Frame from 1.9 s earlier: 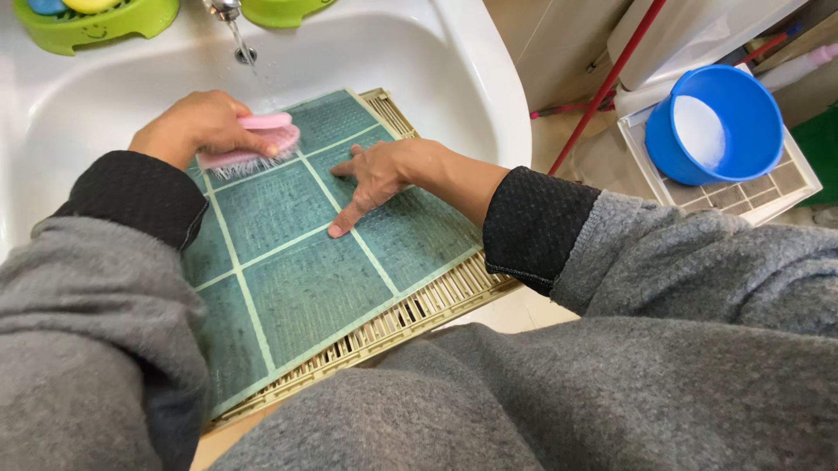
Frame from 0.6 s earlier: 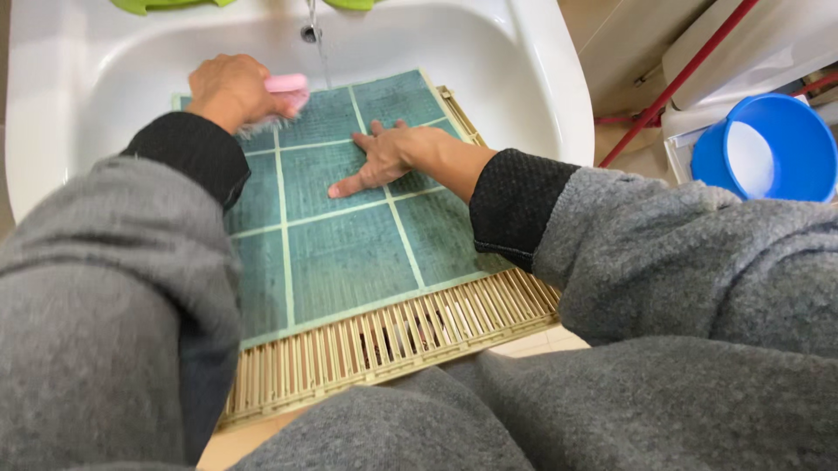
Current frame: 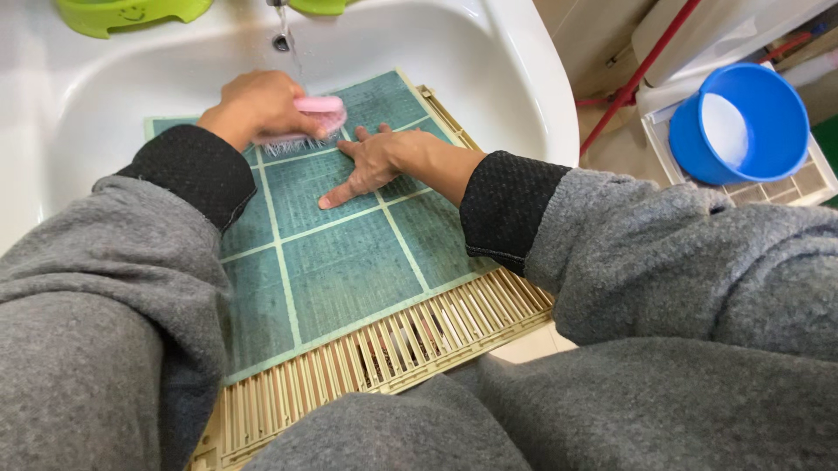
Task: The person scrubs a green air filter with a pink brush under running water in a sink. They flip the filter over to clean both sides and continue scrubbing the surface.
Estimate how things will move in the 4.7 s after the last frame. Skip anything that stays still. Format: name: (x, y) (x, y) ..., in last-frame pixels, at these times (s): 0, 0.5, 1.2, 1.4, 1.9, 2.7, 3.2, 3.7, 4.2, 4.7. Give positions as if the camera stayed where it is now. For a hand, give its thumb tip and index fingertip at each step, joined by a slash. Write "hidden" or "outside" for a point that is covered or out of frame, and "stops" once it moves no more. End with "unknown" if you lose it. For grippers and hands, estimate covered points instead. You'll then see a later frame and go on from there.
pink scrub brush: (301, 123) (302, 125) (279, 94) (298, 123) (286, 100) (277, 128) (280, 116) (249, 97) (272, 105) (271, 105)
green mesh air filter: (319, 192) (324, 192) (319, 193) (322, 193) (319, 194) (322, 195) (323, 196) (337, 199) (327, 196) (330, 195)
left hand: (315, 136)/(296, 111) (317, 140)/(299, 114) (303, 109)/(269, 89) (313, 139)/(293, 113) (310, 114)/(275, 92) (296, 144)/(270, 118) (302, 133)/(267, 112) (274, 103)/(225, 87) (288, 113)/(277, 104) (276, 114)/(263, 110)
right hand: (324, 211)/(341, 144) (330, 211)/(344, 144) (325, 211)/(340, 142) (327, 212)/(343, 143) (325, 211)/(339, 144) (324, 213)/(340, 147) (327, 215)/(342, 149) (348, 220)/(360, 153) (336, 215)/(352, 149) (336, 215)/(353, 151)

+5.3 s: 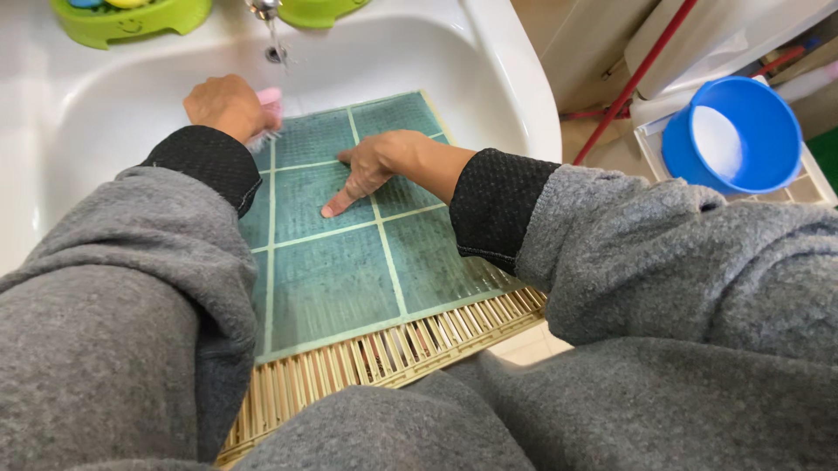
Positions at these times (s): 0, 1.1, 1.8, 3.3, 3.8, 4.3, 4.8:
pink scrub brush: (264, 113) (260, 103) (322, 99) (260, 109) (274, 95) (273, 93) (239, 97)
green mesh air filter: (323, 200) (317, 198) (315, 192) (316, 202) (302, 201) (315, 195) (320, 195)
left hand: (279, 124)/(252, 109) (270, 114)/(257, 107) (326, 113)/(299, 96) (281, 125)/(259, 113) (291, 114)/(261, 89) (291, 117)/(262, 90) (265, 107)/(228, 90)
right hand: (329, 219)/(344, 156) (324, 214)/(335, 152) (320, 214)/(333, 150) (323, 218)/(333, 156) (314, 217)/(320, 153) (328, 211)/(332, 148) (331, 209)/(337, 148)

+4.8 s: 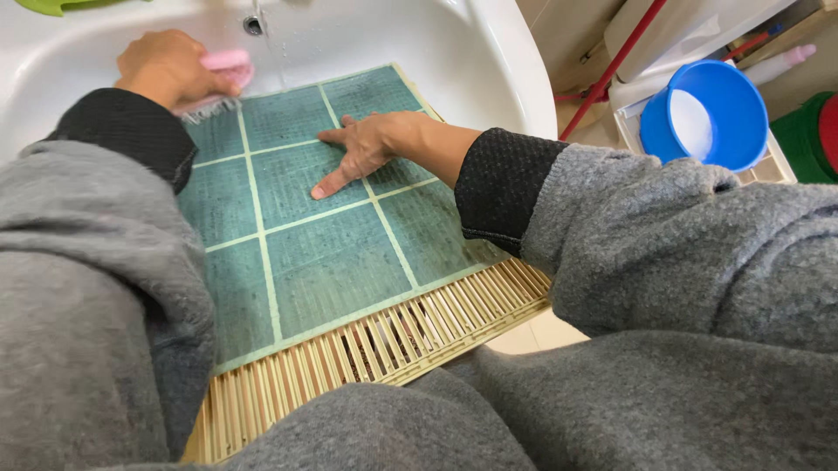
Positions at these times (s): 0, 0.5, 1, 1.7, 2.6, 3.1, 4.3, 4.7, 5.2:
pink scrub brush: (217, 81) (281, 131) (236, 107) (182, 107) (279, 77) (268, 92) (163, 69) (123, 130) (230, 147)
green mesh air filter: (306, 183) (330, 179) (329, 181) (309, 159) (356, 154) (357, 164) (392, 124) (401, 119) (484, 95)
left hand: (245, 92)/(205, 74) (295, 140)/(280, 116) (254, 129)/(217, 101) (208, 94)/(209, 95) (297, 84)/(267, 77) (292, 98)/(257, 87) (189, 92)/(140, 80) (152, 129)/(112, 130) (266, 125)/(231, 140)
right hand: (319, 197)/(323, 135) (372, 174)/(384, 133) (370, 178)/(382, 132) (440, 69)/(442, 78) (492, 70)/(490, 53) (495, 81)/(492, 67) (582, 60)/(573, 40) outside unknown

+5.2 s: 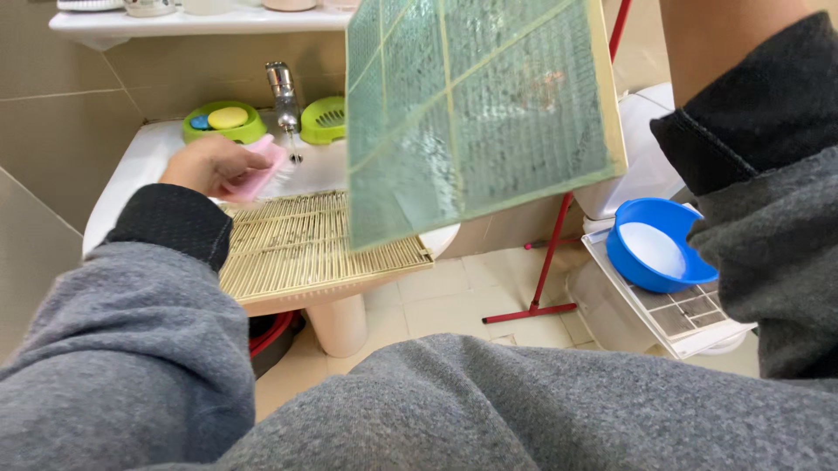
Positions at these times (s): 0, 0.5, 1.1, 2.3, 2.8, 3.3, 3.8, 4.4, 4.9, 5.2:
pink scrub brush: (257, 170) (233, 194) (116, 158) (287, 174) (274, 177) (277, 179) (288, 170) (290, 184) (298, 193) (289, 178)
green mesh air filter: (365, 146) (374, 64) (320, 170) (287, 215) stops
left hand: (273, 160)/(259, 170) (225, 163)/(231, 170) (118, 143)/(108, 158) (300, 163)/(294, 171) (274, 154)/(273, 171) (269, 158)/(270, 171) (299, 158)/(288, 171) (302, 192)/(293, 182) (302, 200)/(296, 188) (302, 190)/(292, 179)

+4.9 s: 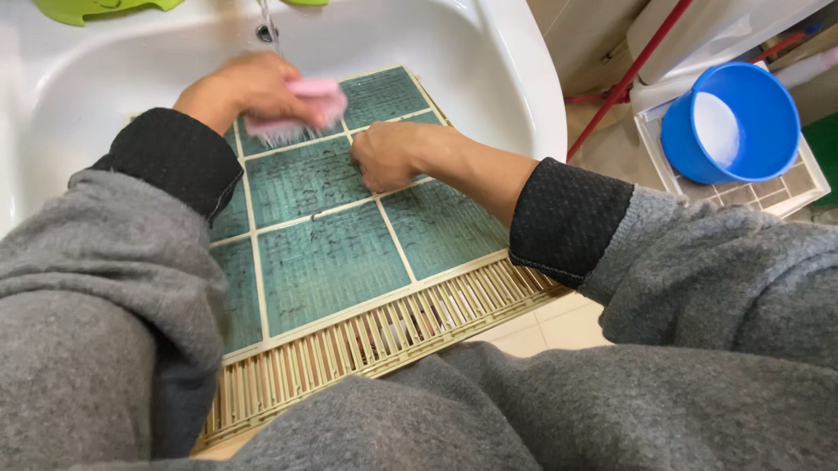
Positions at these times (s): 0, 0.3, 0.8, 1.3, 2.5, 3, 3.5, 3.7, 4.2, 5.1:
pink scrub brush: (297, 107) (275, 76) (285, 111) (288, 119) (321, 81) (328, 104) (313, 97) (316, 77) (321, 98) (253, 67)
left hand: (309, 122)/(290, 94) (303, 101)/(277, 76) (303, 124)/(285, 99) (306, 132)/(286, 107) (332, 104)/(309, 80) (334, 118)/(323, 87) (326, 113)/(309, 85) (326, 105)/(310, 78) (324, 114)/(313, 86) (267, 91)/(238, 62)
right hand: (372, 177)/(367, 172) (376, 178)/(367, 171) (379, 177)/(366, 164) (379, 178)/(365, 162) (374, 180)/(355, 156) (371, 180)/(352, 161) (369, 181)/(354, 166) (368, 180)/(353, 166) (368, 185)/(350, 165) (369, 184)/(340, 164)

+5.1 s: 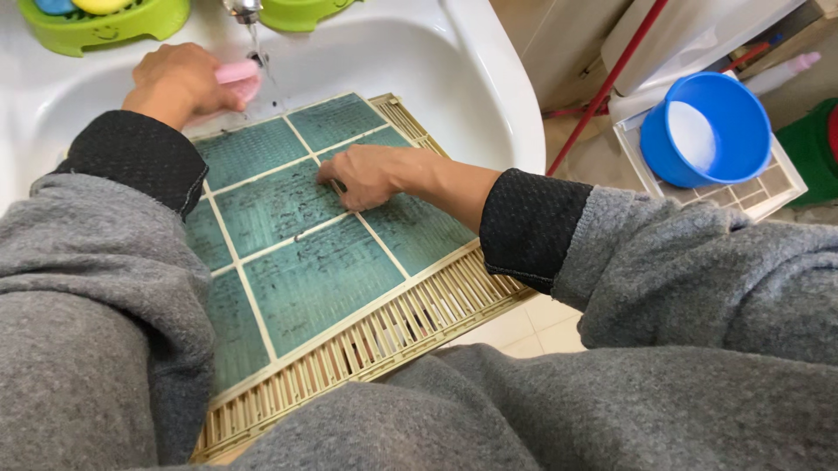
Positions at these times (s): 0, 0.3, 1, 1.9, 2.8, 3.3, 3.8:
pink scrub brush: (230, 86) (267, 126) (240, 102) (275, 104) (287, 120) (281, 114) (268, 92)
green mesh air filter: (278, 207) (243, 222) (247, 224) (249, 226) (246, 226) (248, 223) (253, 217)
left hand: (245, 109)/(216, 82) (275, 135)/(270, 113) (255, 130)/(235, 104) (278, 129)/(264, 103) (289, 131)/(276, 108) (287, 127)/(269, 102) (281, 118)/(262, 94)
right hand: (350, 198)/(320, 179) (325, 204)/(290, 189) (322, 203)/(281, 192) (322, 203)/(284, 192) (318, 203)/(277, 193) stops

